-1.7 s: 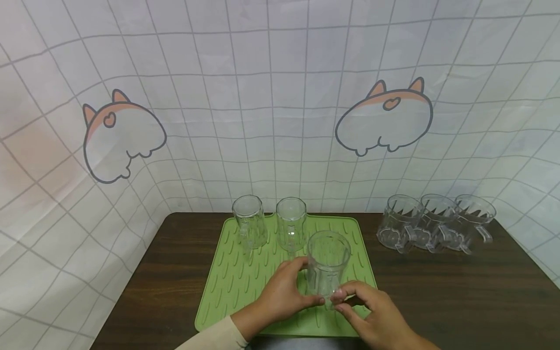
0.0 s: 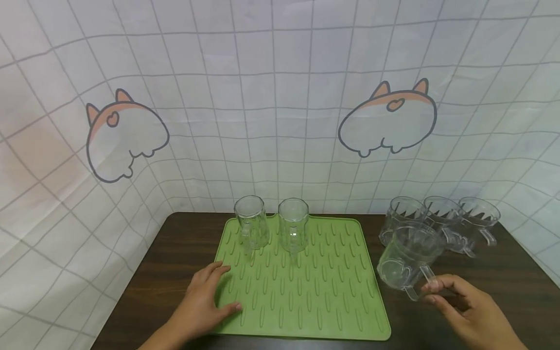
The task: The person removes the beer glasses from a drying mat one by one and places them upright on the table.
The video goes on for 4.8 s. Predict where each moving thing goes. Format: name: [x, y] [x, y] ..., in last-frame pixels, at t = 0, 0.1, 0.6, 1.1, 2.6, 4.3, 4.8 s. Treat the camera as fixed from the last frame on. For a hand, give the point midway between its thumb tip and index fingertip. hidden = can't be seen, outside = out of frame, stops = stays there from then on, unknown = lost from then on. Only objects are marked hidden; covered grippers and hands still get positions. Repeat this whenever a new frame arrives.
clear glass beer mug: [408, 259] [412, 258] [431, 258] [455, 259] [483, 265] hidden [504, 267]
left hand: [238, 280] [236, 282] [227, 290] [221, 295] stops
right hand: [421, 290] [425, 290] [445, 289] [469, 288] [495, 288] unknown

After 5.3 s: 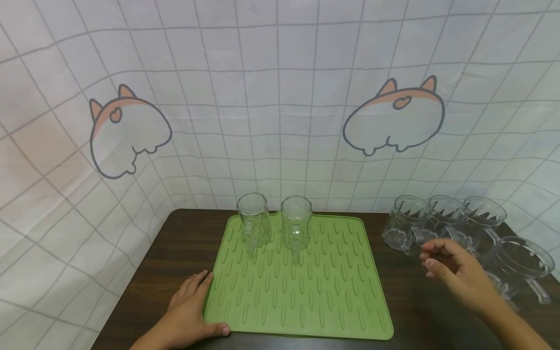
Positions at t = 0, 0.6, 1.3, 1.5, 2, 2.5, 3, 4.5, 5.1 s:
clear glass beer mug: [296, 223] [296, 223] [296, 223] [296, 223] [296, 223] [296, 223] [296, 223] [298, 223] [308, 233]
right hand: [418, 251] [384, 243] [349, 241] [343, 240] [329, 241] [315, 240] [303, 241] [297, 242] [310, 255]

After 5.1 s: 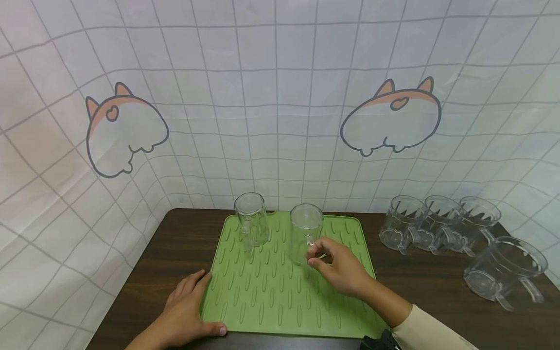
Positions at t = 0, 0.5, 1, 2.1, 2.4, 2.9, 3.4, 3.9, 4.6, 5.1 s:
clear glass beer mug: [305, 233] [321, 245] [331, 253] [331, 256] [331, 258] [328, 260] [327, 263] [322, 264] [318, 262] [320, 258]
left hand: [222, 292] [222, 292] [222, 290] [257, 270] [270, 267] [285, 260] [299, 251] [307, 251] [301, 256] [298, 260]
right hand: [307, 255] [323, 269] [334, 279] [335, 283] [335, 283] [333, 286] [332, 289] [328, 289] [337, 276] [347, 272]

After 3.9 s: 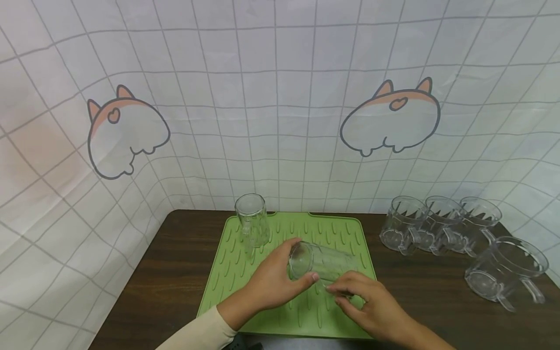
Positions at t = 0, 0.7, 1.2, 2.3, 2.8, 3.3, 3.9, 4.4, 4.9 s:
clear glass beer mug: [322, 264] [318, 262] [320, 259] [320, 258] [319, 257] [321, 259] [323, 261] [333, 260] [356, 258]
left hand: [307, 251] [302, 257] [298, 261] [302, 267] [305, 269] [307, 269] [312, 268] [304, 267] [283, 271]
right hand: [328, 289] [337, 277] [347, 272] [336, 277] [329, 282] [326, 288] [325, 292] [338, 290] [358, 286]

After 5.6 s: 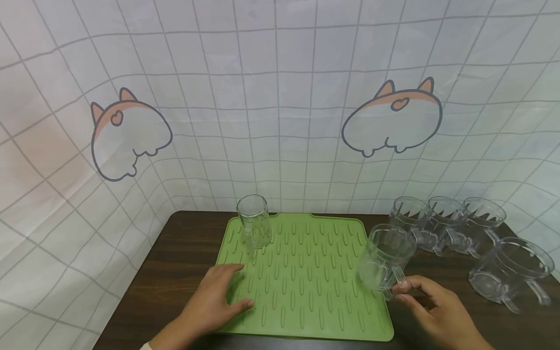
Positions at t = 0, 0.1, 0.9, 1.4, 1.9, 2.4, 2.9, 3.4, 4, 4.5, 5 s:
clear glass beer mug: [385, 259] [388, 259] [415, 266] [435, 270] [452, 273] [458, 271] [466, 271] stops
left hand: [249, 279] [244, 281] [224, 293] unknown
right hand: [391, 289] [396, 290] [423, 296] [443, 298] [460, 299] [466, 297] [477, 296] [484, 295] [486, 296] unknown

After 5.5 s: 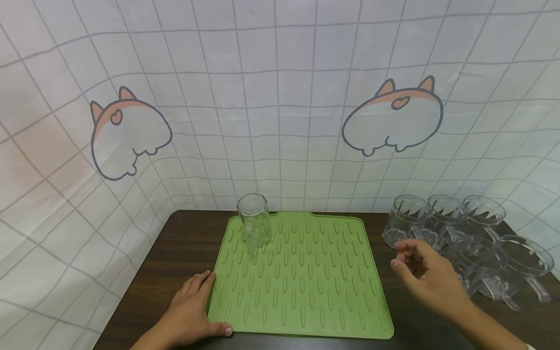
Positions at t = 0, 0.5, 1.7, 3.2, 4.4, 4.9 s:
clear glass beer mug: [255, 221] [255, 221] [255, 221] [255, 221] [255, 221] [273, 226]
right hand: [389, 252] [350, 239] [294, 234] [255, 237] [254, 242] [271, 247]

